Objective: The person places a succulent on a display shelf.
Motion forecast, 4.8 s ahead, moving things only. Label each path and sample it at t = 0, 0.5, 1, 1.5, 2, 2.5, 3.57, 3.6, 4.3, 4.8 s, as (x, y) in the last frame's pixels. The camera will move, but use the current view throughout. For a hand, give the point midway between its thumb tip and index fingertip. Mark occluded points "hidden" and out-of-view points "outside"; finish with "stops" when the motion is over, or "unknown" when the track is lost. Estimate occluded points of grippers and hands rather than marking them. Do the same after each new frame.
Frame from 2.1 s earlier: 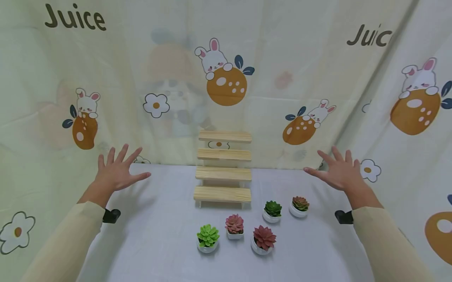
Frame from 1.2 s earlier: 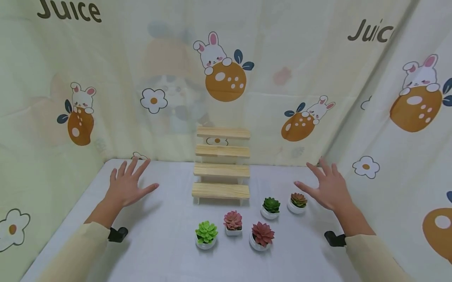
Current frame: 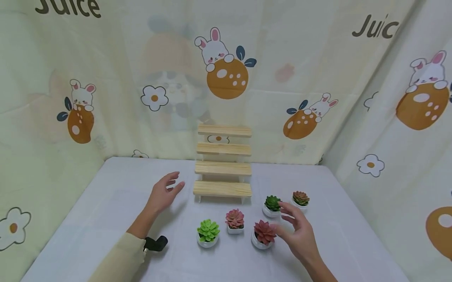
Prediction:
dark red succulent in round white pot: (263, 235) (263, 235) (264, 235) (264, 234) (264, 233) (263, 224) (249, 189) (248, 188) (233, 159) (224, 143)
left hand: (191, 177) (201, 181) (203, 184) stops
right hand: (280, 209) (270, 224) (267, 228) (267, 231) (267, 230) (267, 221) (254, 188) (253, 187) (239, 161) (231, 145)

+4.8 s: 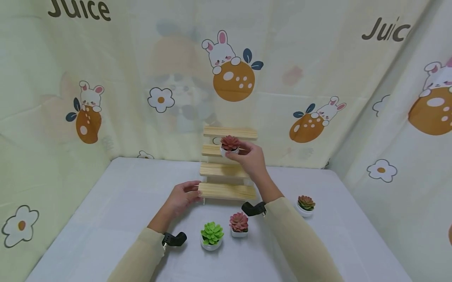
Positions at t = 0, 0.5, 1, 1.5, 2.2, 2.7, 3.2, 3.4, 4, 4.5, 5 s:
dark red succulent in round white pot: (230, 146) (225, 132) (222, 126) stops
right hand: (236, 147) (232, 134) (227, 128) (227, 126) (226, 127) (233, 128) (246, 139) (254, 144) (279, 165) (298, 187) (313, 196)

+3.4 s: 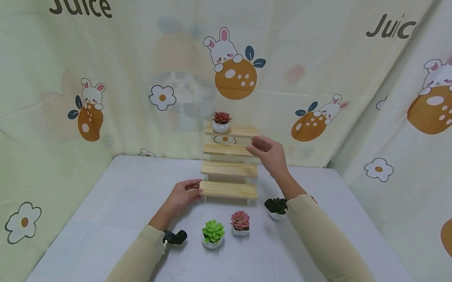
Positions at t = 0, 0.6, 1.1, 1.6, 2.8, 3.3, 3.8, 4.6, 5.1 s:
right hand: (256, 142) (280, 163) (300, 186) (314, 195) (310, 202) stops

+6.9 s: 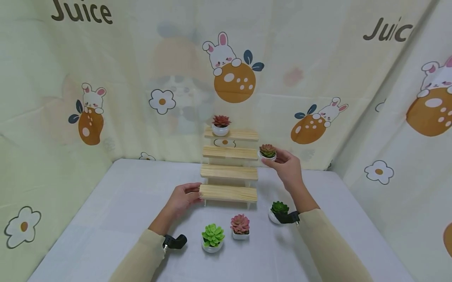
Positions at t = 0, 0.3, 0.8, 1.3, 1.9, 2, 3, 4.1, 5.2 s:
orange-green succulent in round white pot: (268, 153) (262, 148) (255, 135) (248, 129) stops
right hand: (273, 152) (267, 146) (261, 135) (255, 129) (252, 127) (252, 127) (262, 136) (285, 195) (284, 209)

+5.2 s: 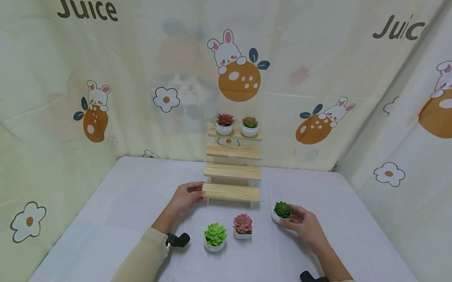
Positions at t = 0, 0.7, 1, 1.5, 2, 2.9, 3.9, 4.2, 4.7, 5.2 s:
dark green succulent in round white pot: (282, 213) (278, 209) (276, 203) (274, 187) (263, 177) (245, 164) (226, 149) (224, 146) stops
right hand: (288, 210) (284, 206) (282, 200) (279, 186) (269, 176) (252, 164) (233, 150) (231, 147) stops

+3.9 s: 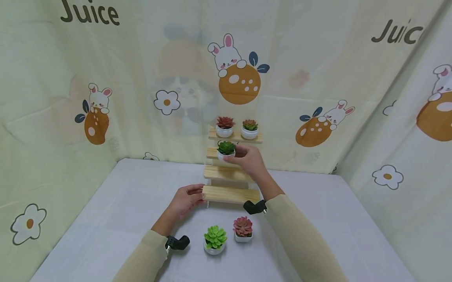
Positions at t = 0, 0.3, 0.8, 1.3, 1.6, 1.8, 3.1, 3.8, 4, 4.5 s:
right hand: (233, 152) (231, 149) (230, 148) (230, 148) (237, 150) (240, 155) (254, 221) (253, 229) stops

